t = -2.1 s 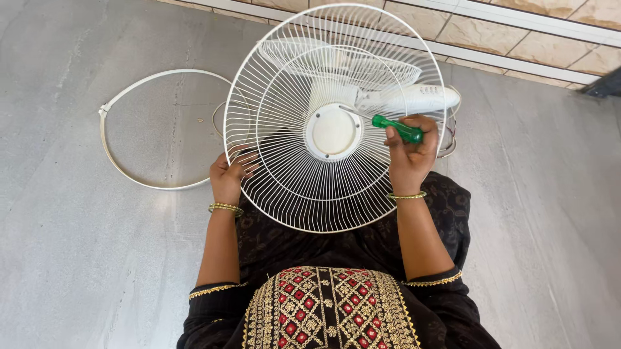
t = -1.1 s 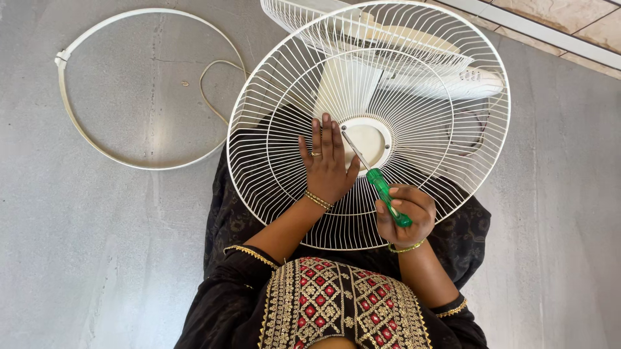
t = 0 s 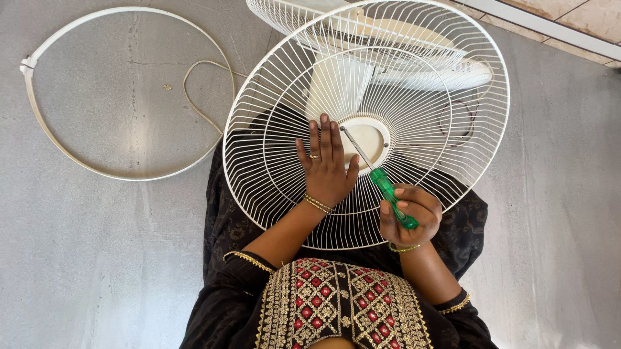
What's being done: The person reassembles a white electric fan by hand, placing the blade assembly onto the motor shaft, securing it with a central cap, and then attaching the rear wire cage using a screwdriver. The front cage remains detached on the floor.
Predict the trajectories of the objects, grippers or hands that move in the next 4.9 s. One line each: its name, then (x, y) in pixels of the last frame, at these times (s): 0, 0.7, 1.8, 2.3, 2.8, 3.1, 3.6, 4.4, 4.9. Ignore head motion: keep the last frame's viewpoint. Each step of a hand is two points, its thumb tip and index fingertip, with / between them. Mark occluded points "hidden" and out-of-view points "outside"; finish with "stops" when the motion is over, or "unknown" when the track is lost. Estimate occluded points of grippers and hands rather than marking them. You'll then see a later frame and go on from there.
green-handled screwdriver: (378, 177) (370, 180) (370, 168) (378, 166) (381, 174) (392, 171) (385, 177) (381, 177) (379, 176)
white wire fan cage: (364, 136) (367, 136) (382, 155) stops
left hand: (354, 153)/(330, 123) (356, 156)/(333, 124) (360, 159)/(371, 147) (364, 155)/(357, 150) (366, 157)/(373, 159) (374, 157)/(380, 155) (369, 160)/(380, 162) (367, 161)/(376, 163) (364, 160)/(376, 160)
right hand: (383, 200)/(401, 203) (361, 210)/(379, 207) (380, 194)/(389, 179) (398, 197)/(394, 190) (387, 231)/(394, 214) (396, 203)/(432, 178) (381, 210)/(410, 202) (377, 210)/(404, 205) (371, 217)/(394, 200)

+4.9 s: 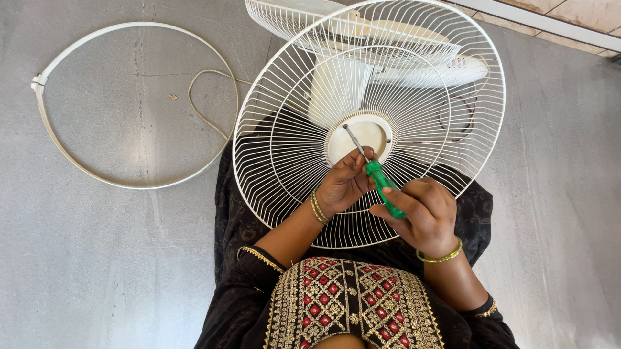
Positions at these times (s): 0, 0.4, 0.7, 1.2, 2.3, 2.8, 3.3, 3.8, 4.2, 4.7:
green-handled screwdriver: (375, 171) (373, 170) (372, 170) (372, 166) (345, 166) (341, 170) (343, 170) (369, 176) (365, 170) (350, 186)
small metal screw: (345, 126) (346, 126) (346, 127) (344, 126) (326, 120) (323, 120) (321, 118) (308, 141) (295, 157) (295, 157)
left hand: (359, 157)/(372, 156) (357, 157)/(373, 157) (358, 155)/(370, 158) (358, 151)/(366, 154) (339, 148)/(330, 141) (340, 154)/(335, 153) (319, 137)/(313, 134) (269, 130)/(281, 118) (259, 124)/(295, 97) (269, 122)/(289, 100)
right hand: (369, 210)/(388, 190) (388, 210)/(367, 205) (380, 214)/(368, 210) (371, 197)/(392, 178) (359, 192)/(356, 183) (337, 203)/(348, 187) (348, 196)/(353, 188) (388, 199)/(405, 183) (395, 186)/(402, 165) (378, 206)/(375, 201)

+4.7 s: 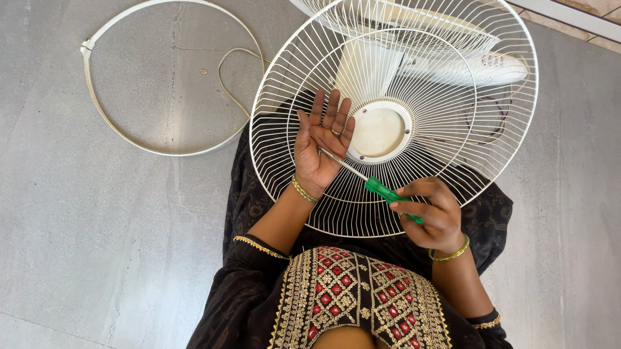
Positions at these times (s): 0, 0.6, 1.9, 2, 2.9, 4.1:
green-handled screwdriver: (374, 185) (386, 174) (394, 191) (393, 191) (383, 194) (374, 193)
small metal screw: (320, 150) (330, 130) hidden hidden hidden hidden
left hand: (299, 113)/(322, 92) (303, 115)/(323, 95) (330, 136)/(343, 138) (334, 141)/(344, 140) (368, 174)/(377, 185) (361, 175)/(372, 182)
right hand: (400, 209)/(398, 203) (404, 193)/(401, 196) (419, 210)/(414, 206) (417, 210)/(411, 206) (393, 222)/(395, 223) (366, 224)/(375, 213)

